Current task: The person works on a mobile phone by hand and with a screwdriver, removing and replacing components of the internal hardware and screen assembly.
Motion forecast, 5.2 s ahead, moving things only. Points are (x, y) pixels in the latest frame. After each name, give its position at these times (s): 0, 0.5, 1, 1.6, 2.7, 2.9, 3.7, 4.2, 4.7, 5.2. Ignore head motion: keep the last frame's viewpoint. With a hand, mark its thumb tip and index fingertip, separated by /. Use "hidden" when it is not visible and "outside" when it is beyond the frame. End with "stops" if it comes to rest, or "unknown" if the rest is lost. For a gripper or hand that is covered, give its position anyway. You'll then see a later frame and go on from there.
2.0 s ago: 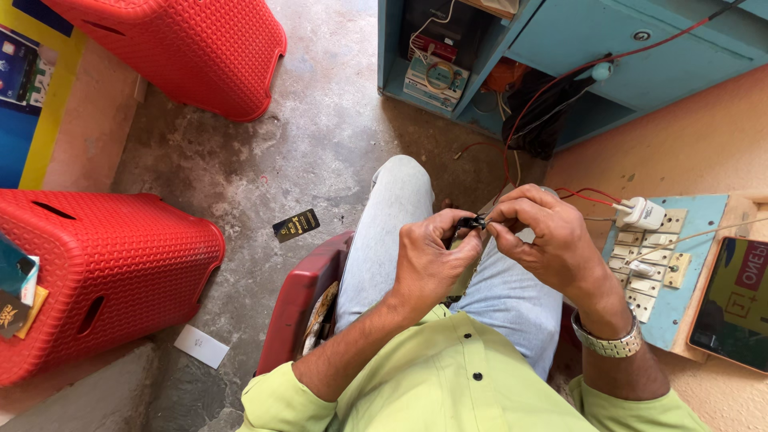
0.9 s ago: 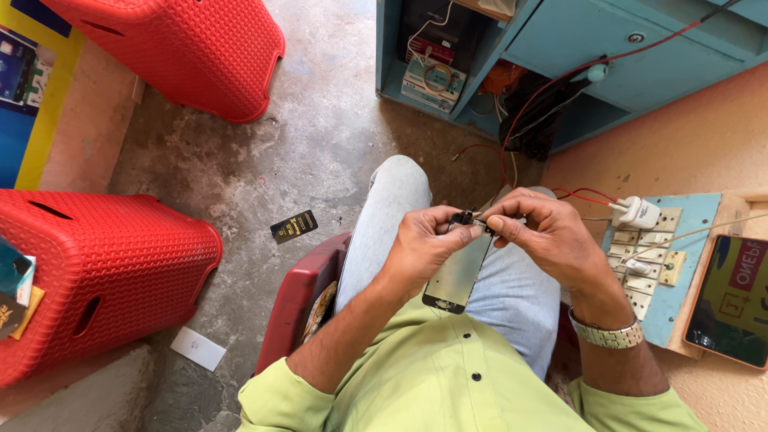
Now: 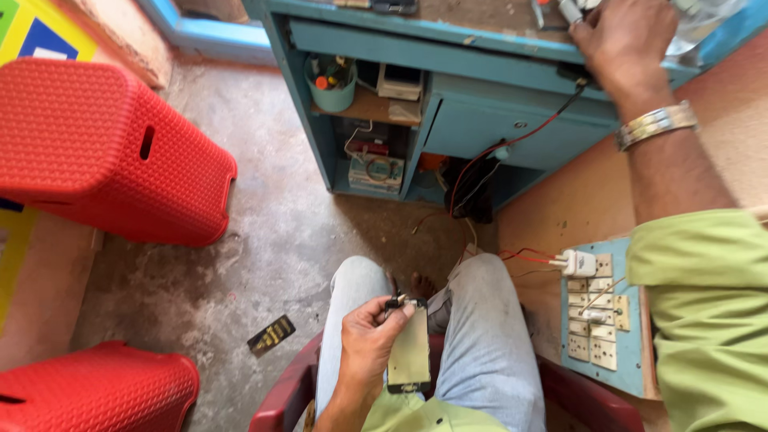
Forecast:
phone screen assembly: (409, 346) (410, 360) (405, 377) (399, 376) (394, 337) (396, 339) (403, 330) (396, 370) (394, 376) (396, 378)
precision screwdriver: hidden (576, 112) (462, 361) (483, 330) hidden hidden hidden (442, 349) (430, 364) (428, 362)
left hand: (409, 309)/(409, 303) (409, 321)/(408, 319) (401, 338)/(401, 333) (393, 338)/(392, 335) (387, 303)/(388, 296) (388, 304)/(390, 298) (398, 304)/(396, 301) (389, 332)/(389, 328) (388, 340)/(387, 335) (389, 342)/(388, 336)
right hand: (581, 28)/(597, 28) (578, 145)/(573, 130) (457, 370)/(462, 348) (496, 331)/(486, 323) (574, 15)/(582, 4) (576, 9)/outside unknown

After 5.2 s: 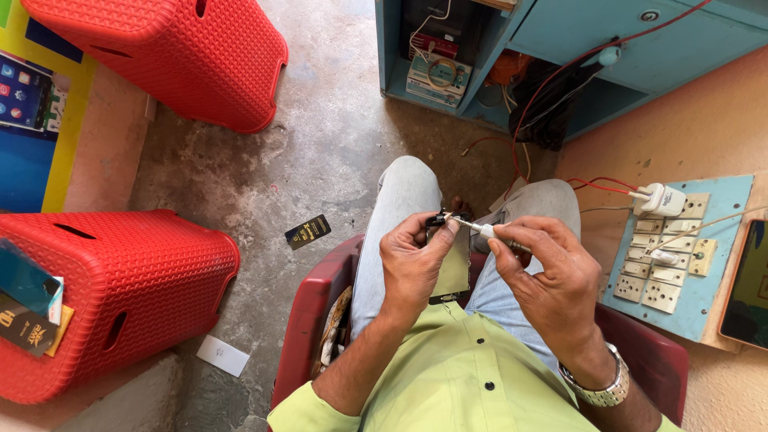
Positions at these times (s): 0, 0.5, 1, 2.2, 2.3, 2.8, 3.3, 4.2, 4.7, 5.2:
phone screen assembly: (454, 259) (450, 253) (437, 244) (441, 240) (446, 244) (451, 259) stops
precision screwdriver: (502, 236) (494, 241) (492, 239) (490, 246) (488, 243) (483, 232) (481, 229) (479, 226) stops
left hand: (453, 223)/(451, 220) (451, 229)/(445, 219) (448, 228)/(438, 213) (445, 231)/(436, 212) (444, 227)/(437, 213) (446, 224)/(445, 218) stops
right hand: (493, 242)/(502, 227) (488, 247)/(497, 230) (480, 251)/(498, 223) (480, 255)/(497, 236) (476, 251)/(491, 232) (474, 241)/(480, 221) (470, 241)/(477, 221) (468, 237)/(480, 221) stops

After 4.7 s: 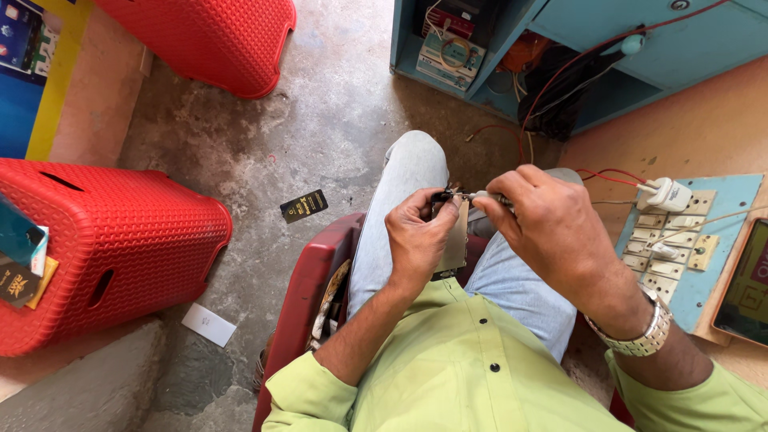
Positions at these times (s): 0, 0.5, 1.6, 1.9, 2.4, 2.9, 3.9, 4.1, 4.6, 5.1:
left hand: (455, 200)/(455, 198) (453, 198)/(452, 194) (449, 196)/(447, 193) (448, 196)/(447, 193) (447, 196)/(445, 192) (448, 194)/(444, 192) (446, 196)/(441, 189) stops
right hand: (479, 207)/(492, 196) (480, 206)/(493, 195) (477, 211)/(489, 190) (477, 211)/(487, 187) (472, 204)/(486, 192) (476, 208)/(475, 193) (474, 206)/(483, 189) stops

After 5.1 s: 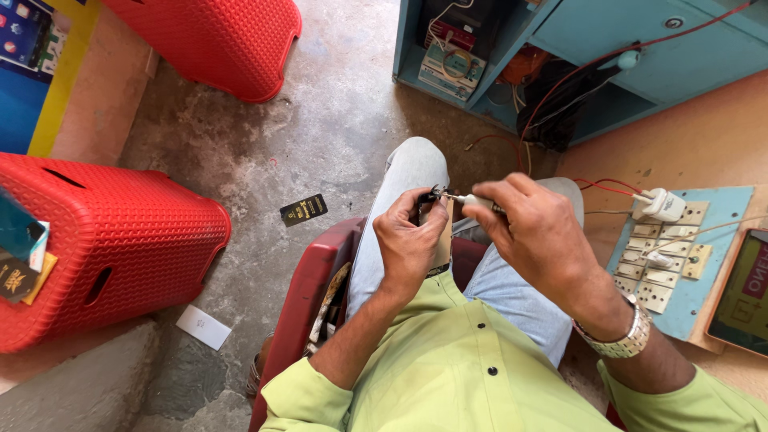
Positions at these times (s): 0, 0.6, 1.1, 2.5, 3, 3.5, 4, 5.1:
phone screen assembly: (443, 238) (441, 237) (442, 237) (450, 253) (453, 253) (454, 257) (456, 258) (460, 248)
precision screwdriver: (482, 204) (481, 203) (490, 202) (516, 221) (520, 219) (526, 226) stops
left hand: (443, 199)/(438, 193) (441, 200)/(436, 192) (442, 197)/(438, 193) (450, 213)/(453, 206) (455, 214)/(456, 208) (461, 217)/(461, 207) (461, 218)/(462, 214) (464, 217)/(463, 207)
right hand: (469, 210)/(479, 193) (468, 214)/(477, 192) (476, 209)/(488, 191) (508, 217)/(514, 203) (512, 216)/(518, 202) (521, 225)/(527, 209) stops

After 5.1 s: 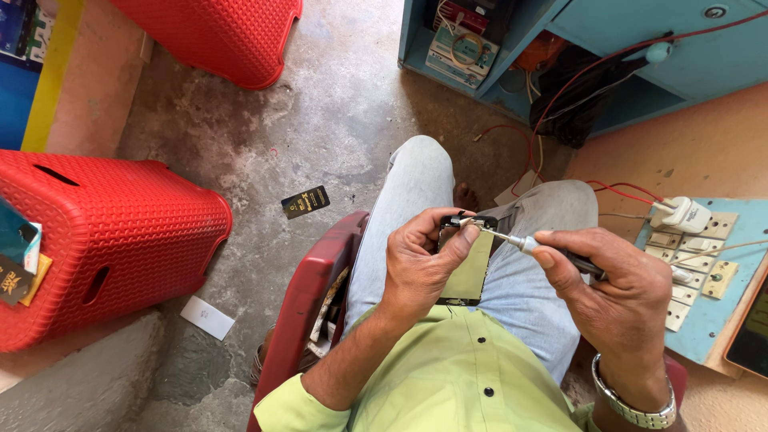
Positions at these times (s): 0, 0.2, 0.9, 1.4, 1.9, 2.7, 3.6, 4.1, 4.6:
phone screen assembly: (468, 263) (468, 264) (466, 274) (467, 273) (466, 273) (464, 269) (456, 252) stops
precision screwdriver: (545, 250) (545, 249) (545, 245) (540, 247) (538, 247) (532, 250) (511, 244) (507, 233) (506, 232)
left hand: (473, 231)/(473, 219) (473, 231)/(472, 220) (472, 231)/(472, 225) (472, 232)/(472, 226) (474, 234)/(472, 226) (474, 234)/(468, 221) (462, 227)/(456, 210) (460, 221)/(453, 207) (458, 218)/(453, 205)
right hand: (536, 251)/(545, 233) (535, 251)/(545, 233) (539, 242)/(543, 227) (532, 246)/(540, 228) (528, 249)/(537, 231) (522, 250)/(534, 233) (493, 244)/(505, 229) (487, 233)/(503, 218) (486, 236)/(501, 215)

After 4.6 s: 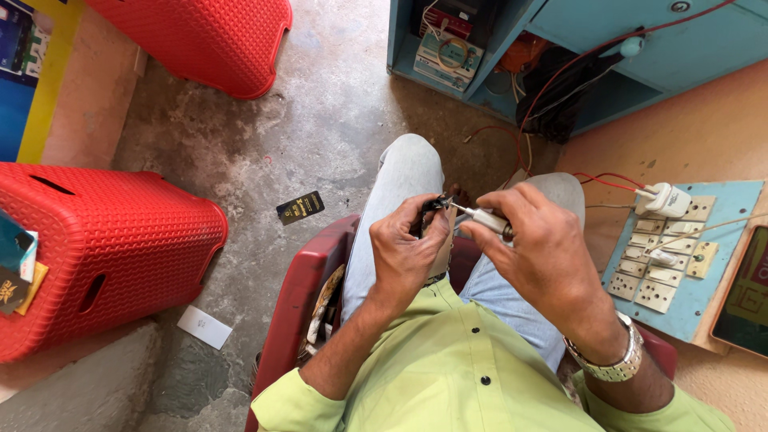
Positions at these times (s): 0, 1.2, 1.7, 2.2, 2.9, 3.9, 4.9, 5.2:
precision screwdriver: (488, 220) (486, 230) (491, 240) (492, 243) (491, 242) (476, 230) (476, 232) (483, 232)
left hand: (444, 210)/(439, 198) (446, 217)/(440, 201) (448, 227)/(440, 202) (446, 230)/(441, 205) (446, 227)/(439, 204) (439, 214)/(436, 207) stops
right hand: (470, 225)/(484, 204) (466, 236)/(481, 213) (468, 240)/(484, 221) (472, 245)/(487, 228) (470, 242)/(487, 222) (458, 232)/(468, 218) (455, 235)/(468, 214) (461, 237)/(473, 214)

